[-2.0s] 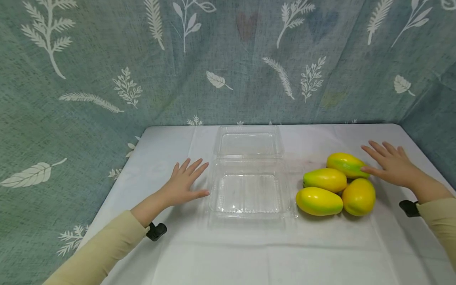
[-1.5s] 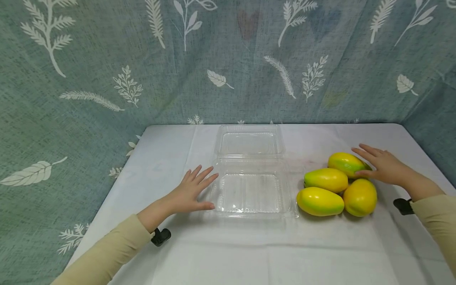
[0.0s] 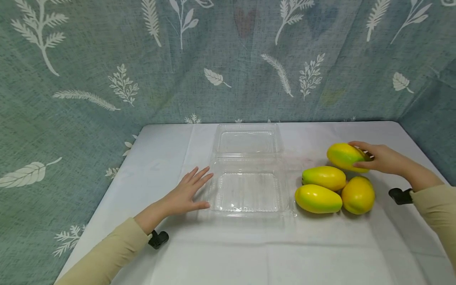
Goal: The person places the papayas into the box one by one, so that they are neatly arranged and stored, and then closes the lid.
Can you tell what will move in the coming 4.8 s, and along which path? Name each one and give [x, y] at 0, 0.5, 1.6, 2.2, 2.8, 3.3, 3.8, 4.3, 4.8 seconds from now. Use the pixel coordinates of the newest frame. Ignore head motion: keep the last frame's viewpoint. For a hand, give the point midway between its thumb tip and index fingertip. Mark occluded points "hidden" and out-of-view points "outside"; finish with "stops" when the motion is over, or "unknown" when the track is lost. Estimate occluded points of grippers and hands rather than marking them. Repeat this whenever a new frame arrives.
yellow-green papaya: [348, 157] [337, 148] [295, 148] [280, 158] [271, 166] [267, 168] [265, 173] stops
right hand: [340, 155] [330, 147] [290, 148] [272, 156] [263, 164] [259, 166] [256, 170] [256, 169] [260, 168]

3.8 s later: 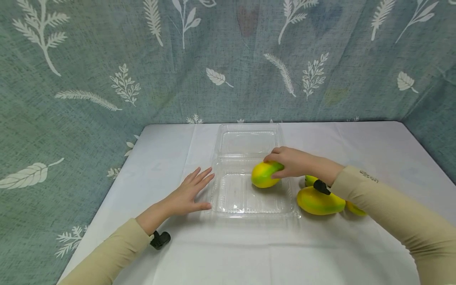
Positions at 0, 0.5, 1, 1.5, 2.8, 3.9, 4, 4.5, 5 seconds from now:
yellow-green papaya: [321, 201] [321, 201] [321, 201] [321, 201] [321, 201] [320, 200] [320, 200] [321, 193] [319, 185]
right hand: [259, 170] [259, 170] [262, 168] [272, 166] [306, 192] [307, 200] [307, 200] [311, 193] [308, 185]

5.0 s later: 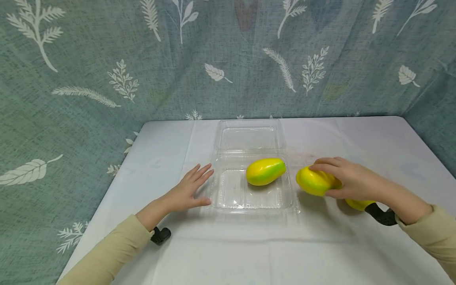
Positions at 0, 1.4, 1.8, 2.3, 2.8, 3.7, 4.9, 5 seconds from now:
yellow-green papaya: [318, 180] [282, 185] [275, 190] [272, 194] [274, 195] stops
right hand: [307, 181] [273, 184] [266, 188] [261, 193] [261, 196] [290, 181] [340, 174] [343, 175]

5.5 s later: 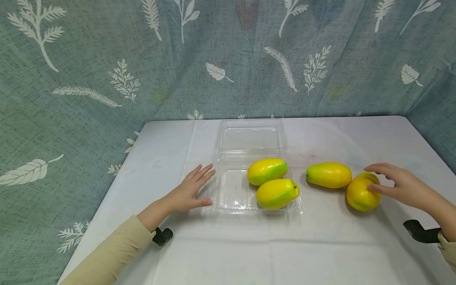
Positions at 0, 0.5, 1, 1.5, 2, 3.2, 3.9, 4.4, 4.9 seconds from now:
yellow papaya: [363, 192] [364, 193] [367, 197] [367, 199] [366, 201] [355, 162] [334, 147] [309, 147] [281, 152]
right hand: [355, 179] [356, 181] [357, 186] [356, 190] [359, 189] [355, 156] [336, 144] [309, 145] [277, 150]

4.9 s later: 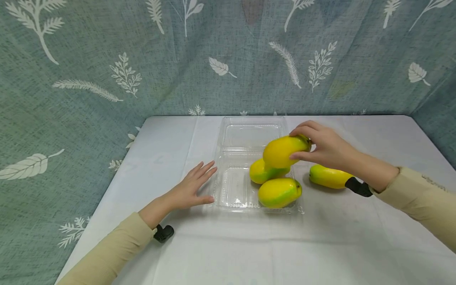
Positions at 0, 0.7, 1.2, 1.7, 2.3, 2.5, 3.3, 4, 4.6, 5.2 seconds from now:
yellow papaya: [286, 151] [257, 157] [248, 160] [235, 183] [235, 183] [230, 185] [228, 185] [233, 175] [235, 173] [235, 169]
right hand: [281, 148] [247, 154] [240, 156] [237, 160] [232, 171] [229, 176] [221, 183] [218, 180] [221, 177] [222, 169]

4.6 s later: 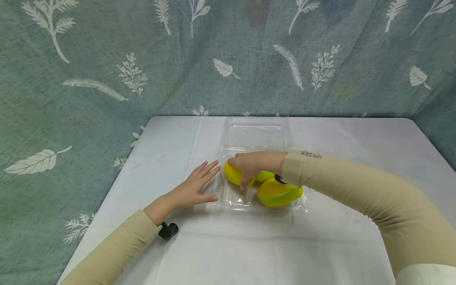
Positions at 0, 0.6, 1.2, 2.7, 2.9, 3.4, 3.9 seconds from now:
right hand: [225, 175] [226, 168] [231, 162] [235, 159] [236, 158] [248, 147] [269, 144]

